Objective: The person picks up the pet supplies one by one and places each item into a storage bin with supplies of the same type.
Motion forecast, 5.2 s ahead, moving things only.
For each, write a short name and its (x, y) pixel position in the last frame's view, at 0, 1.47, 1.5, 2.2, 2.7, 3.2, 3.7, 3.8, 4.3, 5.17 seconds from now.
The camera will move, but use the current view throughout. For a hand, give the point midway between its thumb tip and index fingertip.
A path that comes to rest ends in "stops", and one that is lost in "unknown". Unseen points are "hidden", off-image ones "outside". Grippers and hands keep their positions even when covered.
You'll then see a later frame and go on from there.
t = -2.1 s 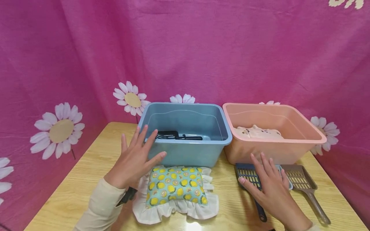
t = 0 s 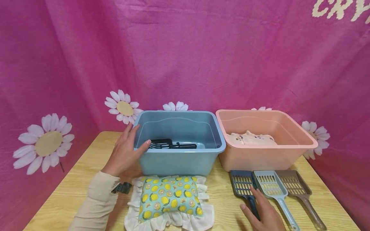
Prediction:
right hand: (245, 191) (250, 200) (250, 200) (252, 199) (254, 200) (256, 197) (257, 195) (258, 194) (258, 193) (259, 190)

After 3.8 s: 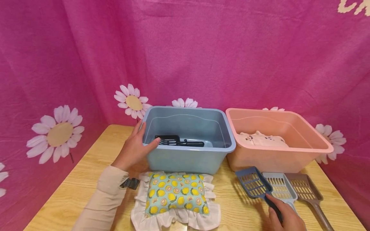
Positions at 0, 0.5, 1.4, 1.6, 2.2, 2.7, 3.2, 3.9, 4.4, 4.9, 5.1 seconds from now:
dark blue litter scoop: (258, 187) (258, 186) (256, 185) (255, 185) (253, 184) (250, 179) (245, 169) (237, 159) (233, 151) (232, 148) (231, 146)
right hand: (266, 197) (267, 196) (268, 193) (268, 193) (268, 192) (265, 187) (260, 178) (251, 168) (247, 161) (247, 155) (247, 153)

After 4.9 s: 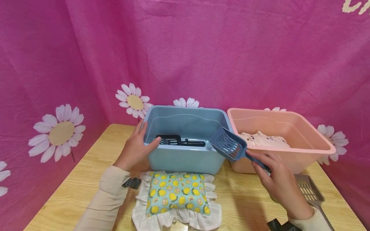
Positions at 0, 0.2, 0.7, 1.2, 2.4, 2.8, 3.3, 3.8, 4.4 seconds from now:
dark blue litter scoop: (234, 148) (233, 147) (228, 143) (216, 136) (192, 131) (188, 130) (185, 131) (184, 134) (183, 138)
right hand: (249, 155) (249, 154) (243, 148) (234, 141) (211, 133) (207, 131) (203, 130) (201, 133) (201, 135)

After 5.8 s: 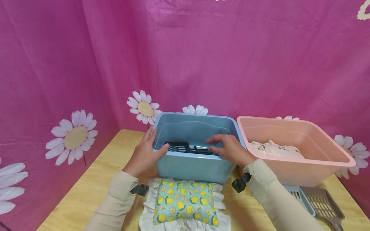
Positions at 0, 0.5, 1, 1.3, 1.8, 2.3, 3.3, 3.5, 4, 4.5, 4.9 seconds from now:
right hand: (208, 145) (207, 145) (208, 143) (211, 142) (217, 141) (224, 144) (251, 162) (258, 165) (268, 172) (274, 181) (282, 188)

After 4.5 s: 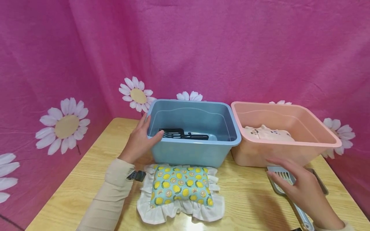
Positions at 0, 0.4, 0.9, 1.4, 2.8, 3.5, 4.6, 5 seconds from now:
right hand: (265, 164) (272, 170) (280, 176) (284, 183) (292, 193) (294, 195) (292, 198) (292, 198)

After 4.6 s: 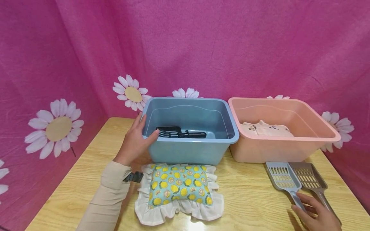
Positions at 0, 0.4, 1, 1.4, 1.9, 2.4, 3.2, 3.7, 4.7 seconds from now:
right hand: (291, 194) (291, 194) (291, 195) (292, 196) (295, 194) stops

